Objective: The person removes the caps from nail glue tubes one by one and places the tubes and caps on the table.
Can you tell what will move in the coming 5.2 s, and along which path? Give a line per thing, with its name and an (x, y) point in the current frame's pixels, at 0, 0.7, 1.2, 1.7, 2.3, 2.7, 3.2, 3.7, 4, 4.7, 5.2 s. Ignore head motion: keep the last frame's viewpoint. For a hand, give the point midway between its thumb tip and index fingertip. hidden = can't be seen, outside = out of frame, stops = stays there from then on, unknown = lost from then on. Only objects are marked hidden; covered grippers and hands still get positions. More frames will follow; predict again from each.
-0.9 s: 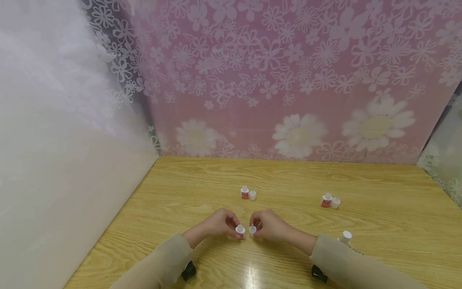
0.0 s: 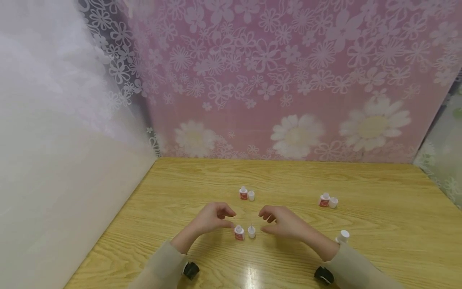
left hand: (240, 220) (267, 216) (292, 220) (320, 229) (332, 228) (336, 231) (344, 242) stops
right hand: (264, 222) (287, 217) (313, 217) (335, 220) (344, 222) (342, 226) (340, 232) (339, 234) (341, 235) stops

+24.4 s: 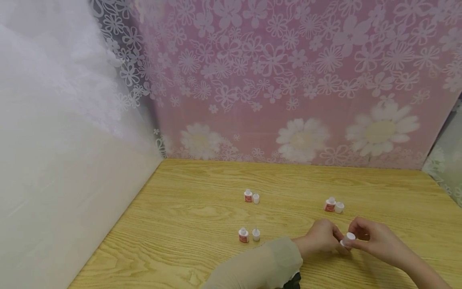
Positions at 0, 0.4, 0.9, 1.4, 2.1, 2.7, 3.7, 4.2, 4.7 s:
white nail glue brush cap: (349, 238) (349, 238) (350, 239) (350, 236) (352, 232) (353, 230) stops
right hand: (350, 237) (349, 237) (349, 237) (350, 235) (352, 228) (353, 228) stops

